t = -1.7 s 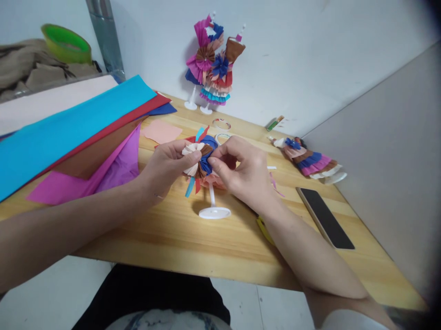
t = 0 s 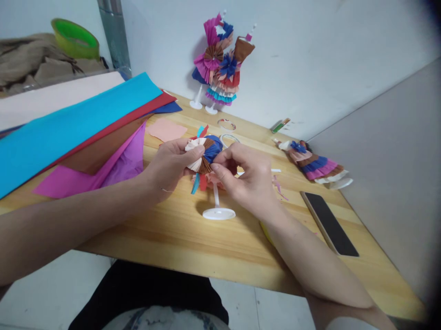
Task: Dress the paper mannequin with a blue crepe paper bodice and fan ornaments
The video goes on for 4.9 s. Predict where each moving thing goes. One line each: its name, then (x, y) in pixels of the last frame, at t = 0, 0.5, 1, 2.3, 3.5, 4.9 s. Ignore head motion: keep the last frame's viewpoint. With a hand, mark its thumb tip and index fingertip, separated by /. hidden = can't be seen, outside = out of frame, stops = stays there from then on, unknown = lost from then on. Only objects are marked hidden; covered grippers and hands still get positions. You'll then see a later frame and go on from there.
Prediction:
pleated cream, brown and blue paper fan ornament: (203, 155) (202, 155) (206, 160) (210, 158) stops
left hand: (213, 147)/(205, 157) (212, 149)/(206, 156) (214, 156)/(209, 158) (212, 144)/(216, 161) (214, 166)/(208, 165) (217, 163)/(209, 163)
right hand: (217, 164)/(217, 173) (210, 167)/(214, 175) (216, 158)/(220, 162) (214, 154)/(221, 156) (217, 163)/(211, 150) (219, 155)/(217, 160)

